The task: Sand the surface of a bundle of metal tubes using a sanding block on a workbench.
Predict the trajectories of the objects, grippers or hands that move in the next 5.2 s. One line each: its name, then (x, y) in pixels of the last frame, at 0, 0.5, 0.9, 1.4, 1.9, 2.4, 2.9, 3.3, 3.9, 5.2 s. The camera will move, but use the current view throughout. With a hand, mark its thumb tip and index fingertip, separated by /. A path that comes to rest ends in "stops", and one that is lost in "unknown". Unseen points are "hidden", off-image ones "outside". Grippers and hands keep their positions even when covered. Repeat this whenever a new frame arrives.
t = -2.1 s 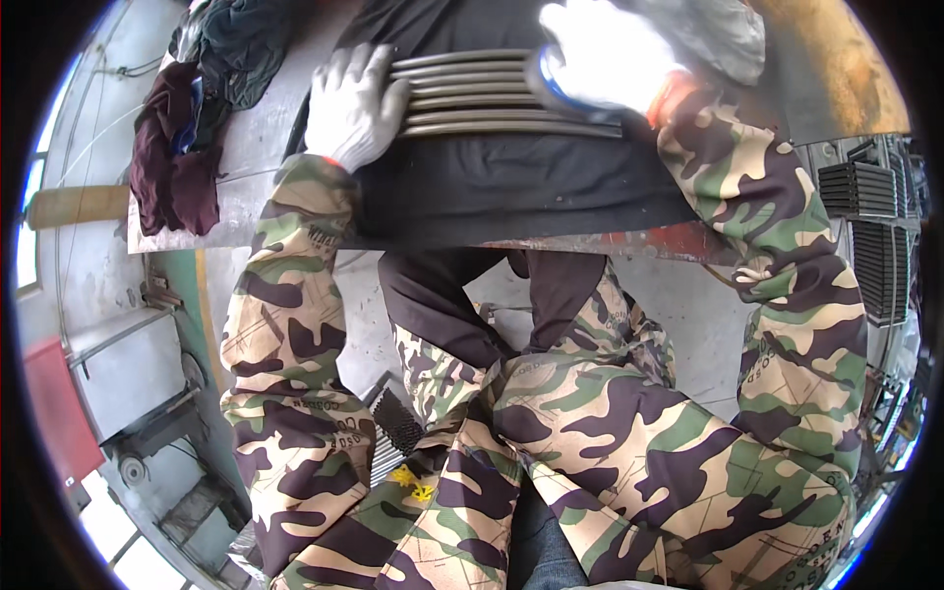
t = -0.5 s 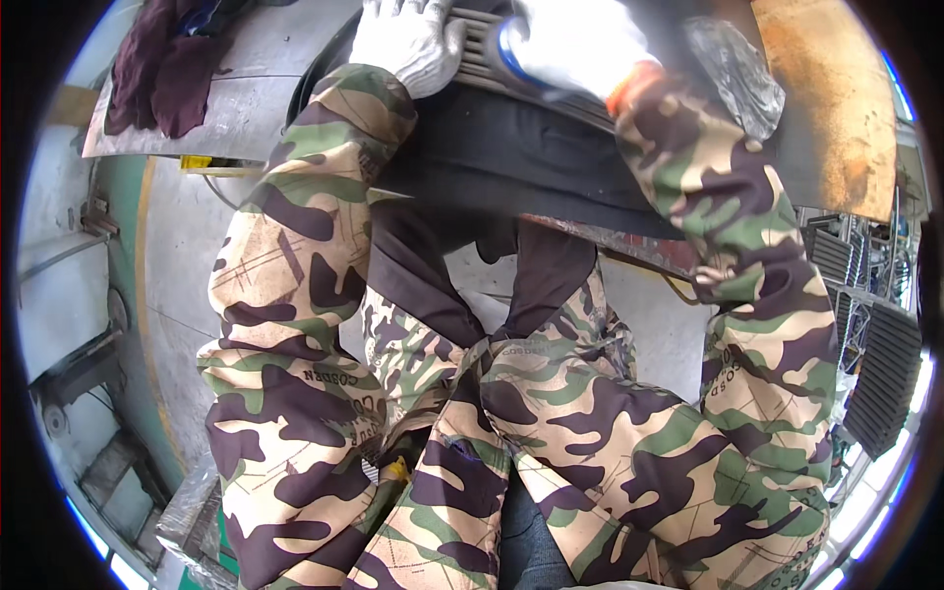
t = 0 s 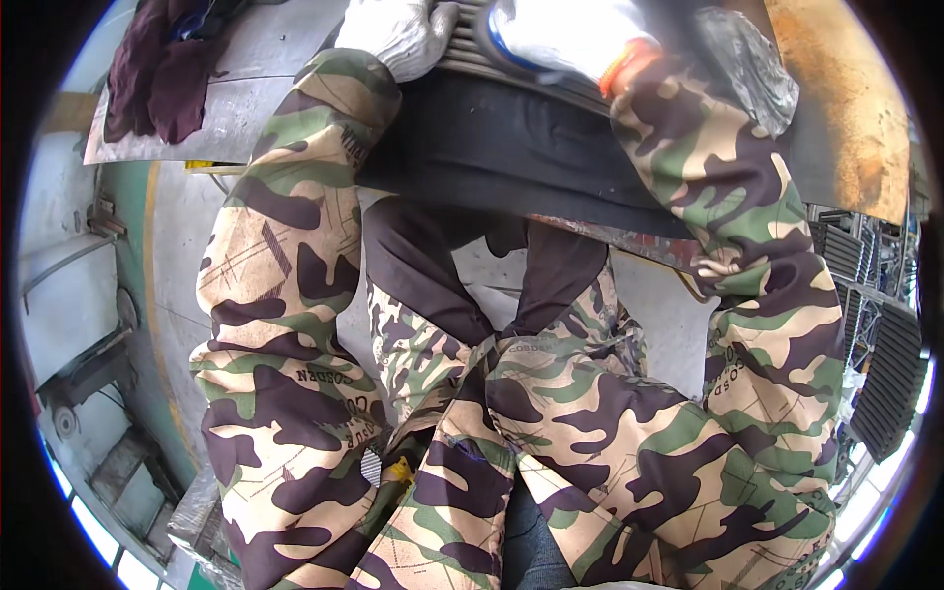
blue hand sander: (509, 41) (504, 36) (516, 42) (537, 34) (569, 40) (615, 64) (600, 71) (620, 92) (614, 81) (668, 56)
bundle of metal tubes: (475, 41) (471, 35) (480, 34) (493, 30) (514, 32) (530, 45) (518, 52) (521, 54) (513, 62) (537, 67)
left hand: (446, 4)/outside outside outside outside outside outside (431, 10)/outside (420, 12)/outside (410, 20)/outside (442, 37)/(432, 3)
right hand: outside outside outside outside (583, 3)/outside (627, 32)/(642, 23) (613, 43)/(627, 36) (632, 65)/(646, 57) (631, 54)/(640, 46) (677, 19)/(688, 16)

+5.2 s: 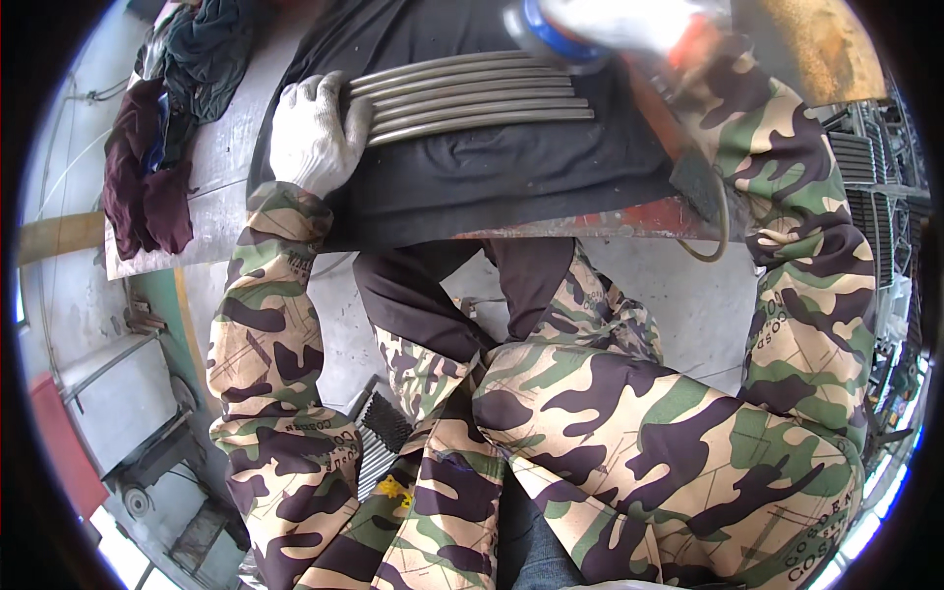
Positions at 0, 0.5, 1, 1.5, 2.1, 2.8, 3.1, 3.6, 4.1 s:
blue hand sander: (558, 32) (502, 87) (508, 60) (516, 76) (518, 94) (495, 81) (456, 92) (423, 84) (410, 99)
bundle of metal tubes: (453, 93) (440, 99) (440, 97) (441, 95) (437, 98) (443, 90) (425, 95) (398, 103) (395, 108)
left hand: (360, 101)/(341, 74) (365, 97)/(341, 69) (374, 95)/(345, 65) (374, 94)/(346, 65) (377, 86)/(327, 56) (361, 80)/(325, 54) (358, 82)/(333, 55) (340, 97)/(312, 68) (345, 101)/(316, 70)
right hand: outside (495, 46)/(504, 32) (488, 22)/(502, 7) (509, 41)/(526, 23) (523, 53)/(536, 34) (486, 48)/(494, 30) (446, 49)/(460, 34) (407, 53)/(414, 34) (390, 62)/(399, 45)

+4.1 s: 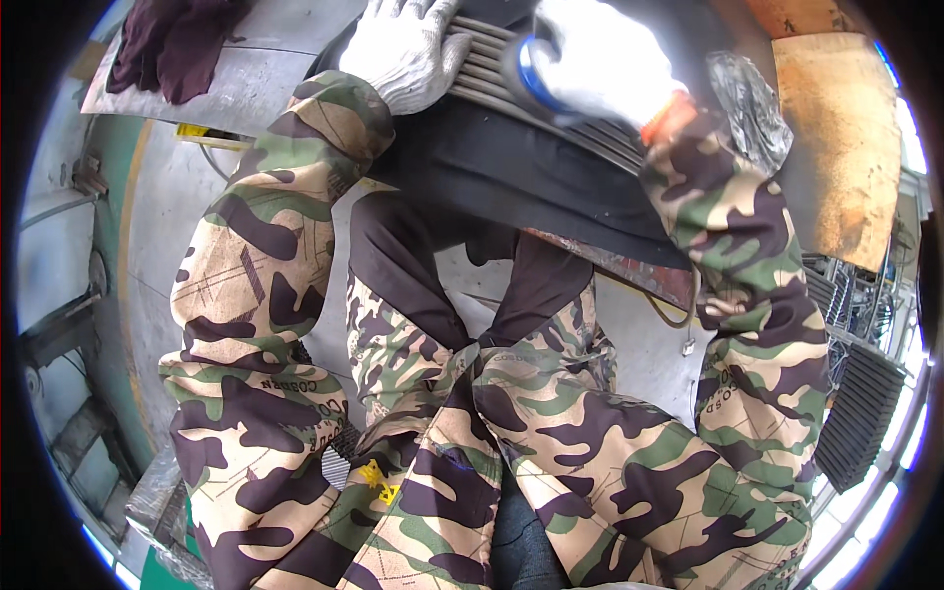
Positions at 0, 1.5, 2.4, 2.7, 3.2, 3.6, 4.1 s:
blue hand sander: (535, 75) (575, 79) (541, 75) (513, 64) (533, 71) (617, 83) (619, 85)
bundle of metal tubes: (499, 71) (519, 70) (503, 58) (480, 59) (487, 58) (531, 71) (537, 73)
left hand: (456, 36)/outside (462, 15)/outside (468, 10)/outside (447, 5)/outside (447, 2)/outside (431, 7)/outside (437, 6)/outside
right hand: (545, 33)/(556, 22) (584, 36)/(600, 30) (549, 32)/(557, 18) (530, 21)/(530, 10) (566, 29)/(566, 17) (629, 44)/(639, 41) (630, 48)/(641, 43)

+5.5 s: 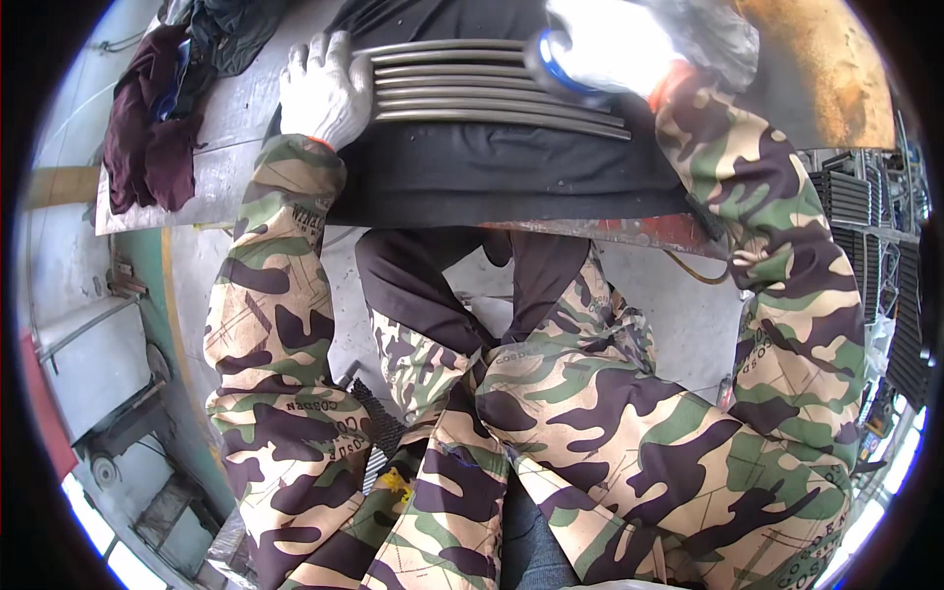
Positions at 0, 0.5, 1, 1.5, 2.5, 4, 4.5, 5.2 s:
blue hand sander: (561, 68) (552, 81) (551, 70) (525, 68) (446, 88) (474, 65) (523, 67) (470, 73)
bundle of metal tubes: (472, 80) (469, 95) (468, 101) (465, 98) (431, 104) (453, 99) stops
left hand: (359, 65)/(347, 38) (359, 81)/(346, 55) (363, 83)/(353, 50) (365, 86)/(351, 53) (375, 84)/(360, 51) (374, 80)/(358, 50) (374, 71)/(355, 46) (374, 69)/(353, 44)
right hand: (559, 35)/(570, 24) (550, 43)/(549, 27) (546, 37)/(552, 22) (520, 29)/(523, 14) (446, 56)/(440, 35) (462, 18)/(468, 8) (516, 29)/(524, 16) (461, 24)/(467, 13)

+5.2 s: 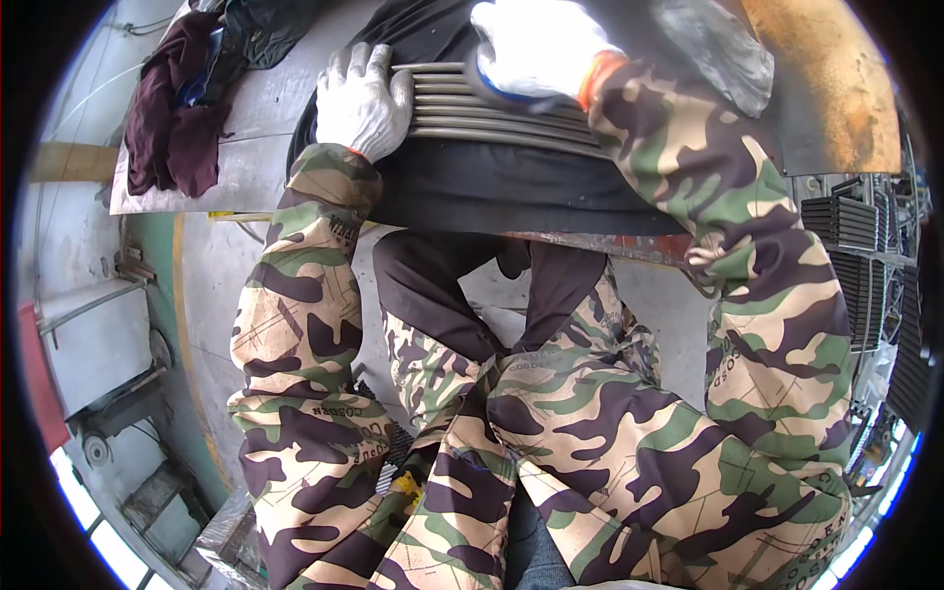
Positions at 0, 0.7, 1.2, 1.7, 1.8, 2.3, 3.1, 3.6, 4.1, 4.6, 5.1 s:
blue hand sander: (499, 83) (559, 85) (561, 91) (537, 79) (535, 82) (500, 83) (540, 67) (582, 85) (574, 89) (546, 83) (548, 64)
right hand: (492, 34)/(497, 23) (552, 43)/(560, 30) (563, 52)/(573, 43) (535, 39)/(546, 31) (531, 40)/(543, 32) (483, 34)/(492, 23) (535, 28)/(543, 18) (584, 52)/(594, 43) (576, 51)/(588, 43) (549, 41)/(558, 32) (546, 27)/(558, 17)

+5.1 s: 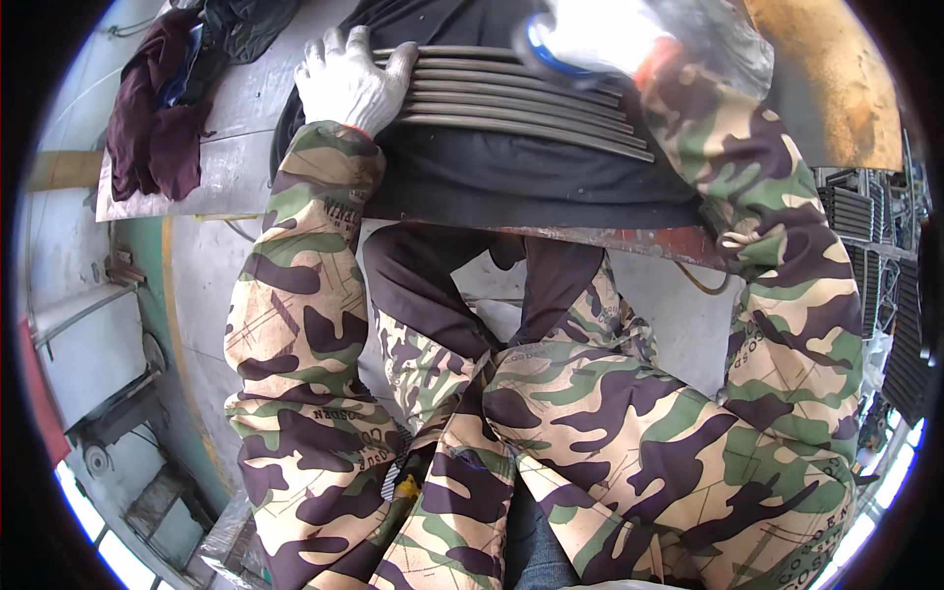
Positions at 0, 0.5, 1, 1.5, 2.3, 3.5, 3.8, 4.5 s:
blue hand sander: (553, 52) (572, 69) (555, 60) (506, 49) (561, 70) (547, 76) (553, 76) (553, 93)
right hand: (553, 14)/(565, 4) (573, 31)/(586, 21) (550, 19)/(559, 7) (500, 7)/outside (568, 31)/(577, 22) (554, 44)/(566, 35) (558, 48)/(560, 30) (554, 64)/(555, 45)

